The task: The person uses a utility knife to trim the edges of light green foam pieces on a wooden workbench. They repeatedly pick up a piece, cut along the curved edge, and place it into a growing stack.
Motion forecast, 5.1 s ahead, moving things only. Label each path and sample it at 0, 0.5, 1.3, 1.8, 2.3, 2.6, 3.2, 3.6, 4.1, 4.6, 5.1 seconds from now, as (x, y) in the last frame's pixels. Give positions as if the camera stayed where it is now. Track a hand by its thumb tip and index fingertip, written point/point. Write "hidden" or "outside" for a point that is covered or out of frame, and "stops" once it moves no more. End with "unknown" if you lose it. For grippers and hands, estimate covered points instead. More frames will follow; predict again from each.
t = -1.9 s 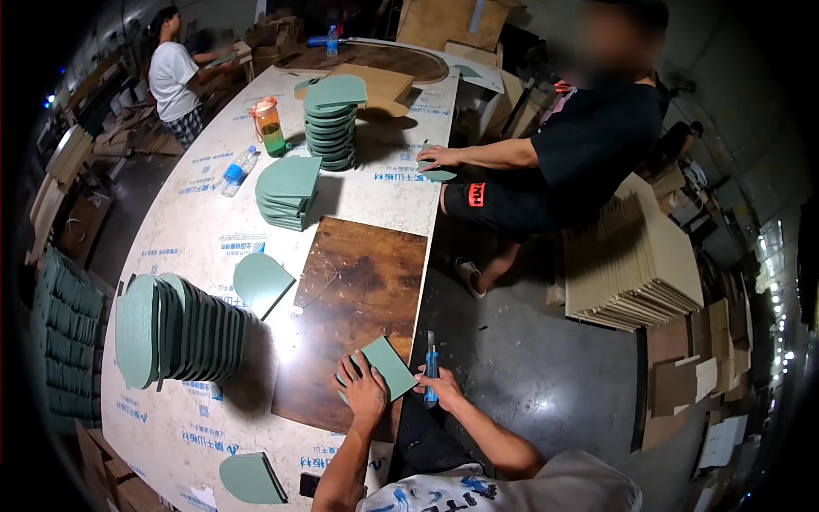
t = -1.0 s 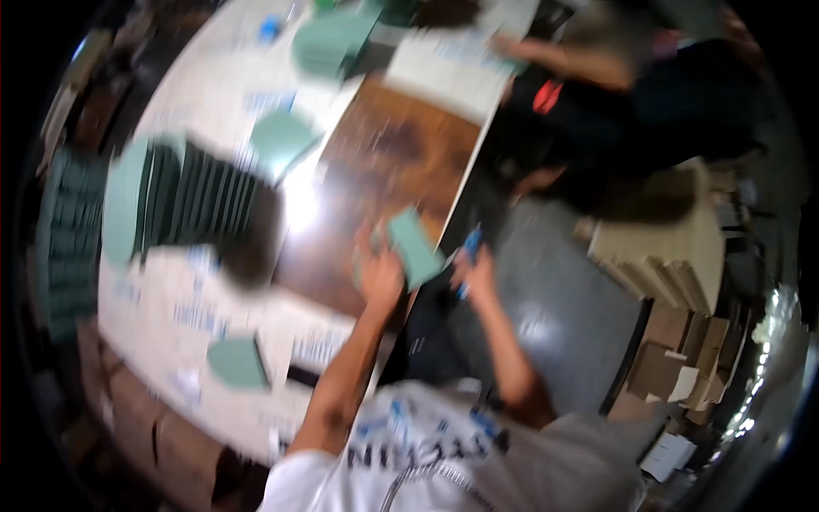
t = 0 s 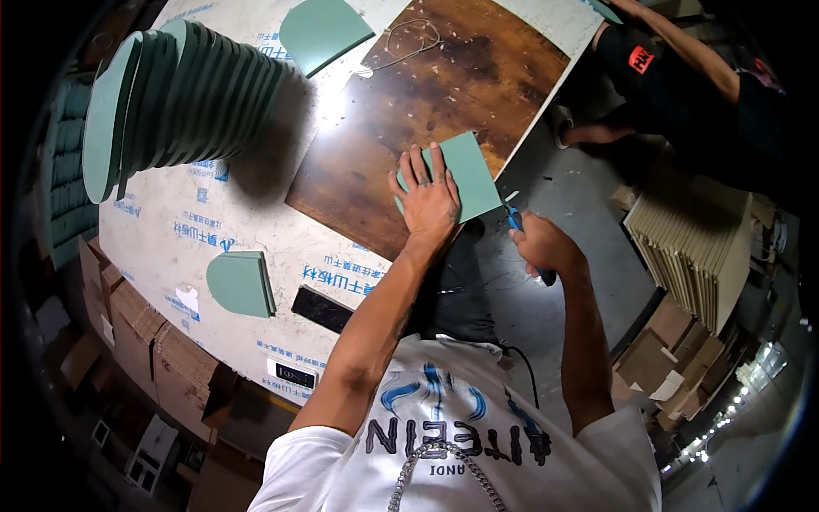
light green arch-shaped piece: (447, 182) (448, 179) (440, 175) (429, 157) (434, 182) (439, 186) (436, 189) (451, 191) (455, 147) (465, 131) (452, 125)
blue and black utility knife: (523, 234) (522, 235) (486, 212) (510, 199) (513, 226) (513, 240) (511, 246) (511, 236) (517, 244) (531, 194) (490, 193)
left hand: (447, 174)/(433, 144) (445, 174)/(432, 144) (443, 175)/(426, 145) (414, 181)/(437, 154) (457, 177)/(435, 138) (463, 182)/(434, 148) (463, 182)/(434, 148) (477, 192)/(462, 149) (458, 161)/(427, 128) (470, 120)/(450, 94) (447, 105)/(431, 80)
right hand: (515, 230)/(524, 236) (514, 236)/(523, 244) (483, 204)/(489, 192) (504, 183)/(502, 185) (509, 225)/(517, 212) (507, 236)/(513, 234) (502, 247)/(509, 246) (494, 226)/(497, 223) (517, 227)/(510, 228) (532, 189)/(526, 187) (490, 209)/(501, 186)

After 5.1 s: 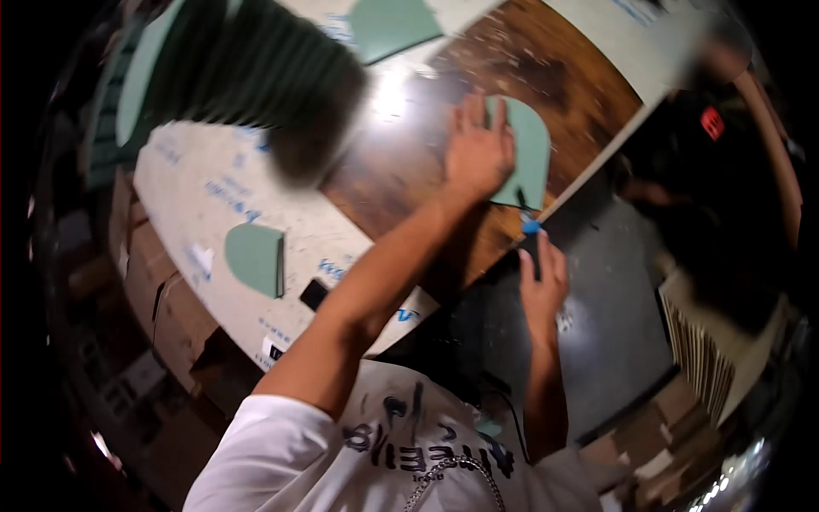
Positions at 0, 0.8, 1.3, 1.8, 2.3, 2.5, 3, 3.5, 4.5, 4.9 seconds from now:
light green arch-shaped piece: (509, 154) (507, 158) (510, 160) (502, 165) (498, 167) (506, 164) (499, 160) (499, 154) (492, 162) (499, 177)
blue and black utility knife: (531, 236) (543, 247) (558, 178) (555, 217) (561, 169) (571, 181) (568, 204) (559, 221) stops
left hand: (509, 131)/(498, 100) (507, 134)/(499, 102) (505, 138)/(498, 107) (505, 138)/(483, 108) (509, 147)/(493, 118) (520, 143)/(520, 110) (508, 139)/(484, 114) (521, 130)/(514, 107) (501, 137)/(471, 112) (507, 146)/(498, 121)
right hand: (527, 253)/(544, 232) (537, 260)/(551, 241) (556, 196)/(567, 177) (552, 232)/(564, 213) (560, 183)/(569, 165) (569, 197)/(577, 178) (566, 217)/(576, 200) (559, 231)/(569, 212) stops

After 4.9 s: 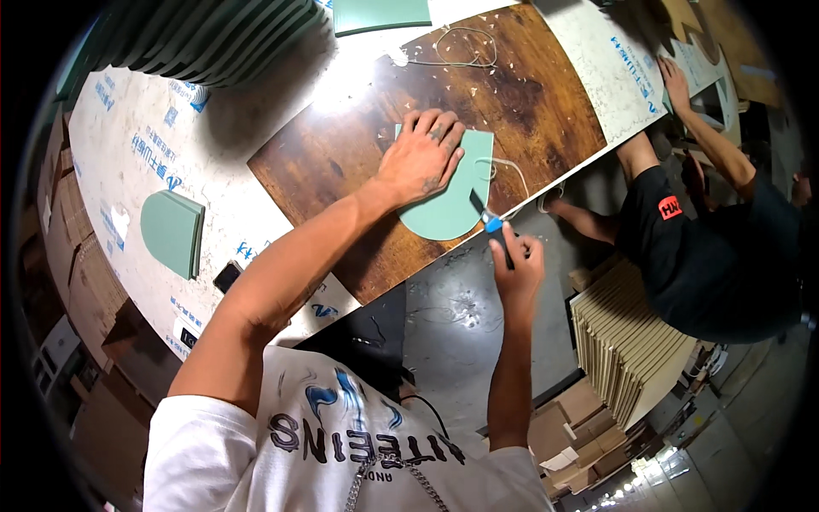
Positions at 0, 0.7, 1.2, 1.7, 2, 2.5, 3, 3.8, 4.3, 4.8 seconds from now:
light green arch-shaped piece: (444, 179) (440, 193) (442, 258) (445, 192) (451, 160) (447, 168) (450, 168) (429, 182) (433, 183) (441, 179)
blue and black utility knife: (496, 233) (511, 234) (495, 287) (500, 302) (500, 282) (473, 252) (487, 246) (485, 233) (503, 197) (487, 234)
left hand: (460, 150)/(456, 122) (442, 157)/(453, 133) (434, 324)/(464, 293) (457, 150)/(464, 138) (454, 136)/(451, 100) (453, 140)/(445, 107) (446, 142)/(446, 117) (452, 152)/(429, 119) (454, 160)/(448, 131) (450, 161)/(439, 131)
right hand: (493, 243)/(506, 223) (487, 234)/(506, 223) (481, 278)/(481, 279) (493, 290)/(487, 282) (493, 284)/(484, 285) (468, 270)/(482, 255) (482, 260)/(496, 245) (480, 247)/(494, 232) (499, 216)/(510, 198) (480, 251)/(495, 237)

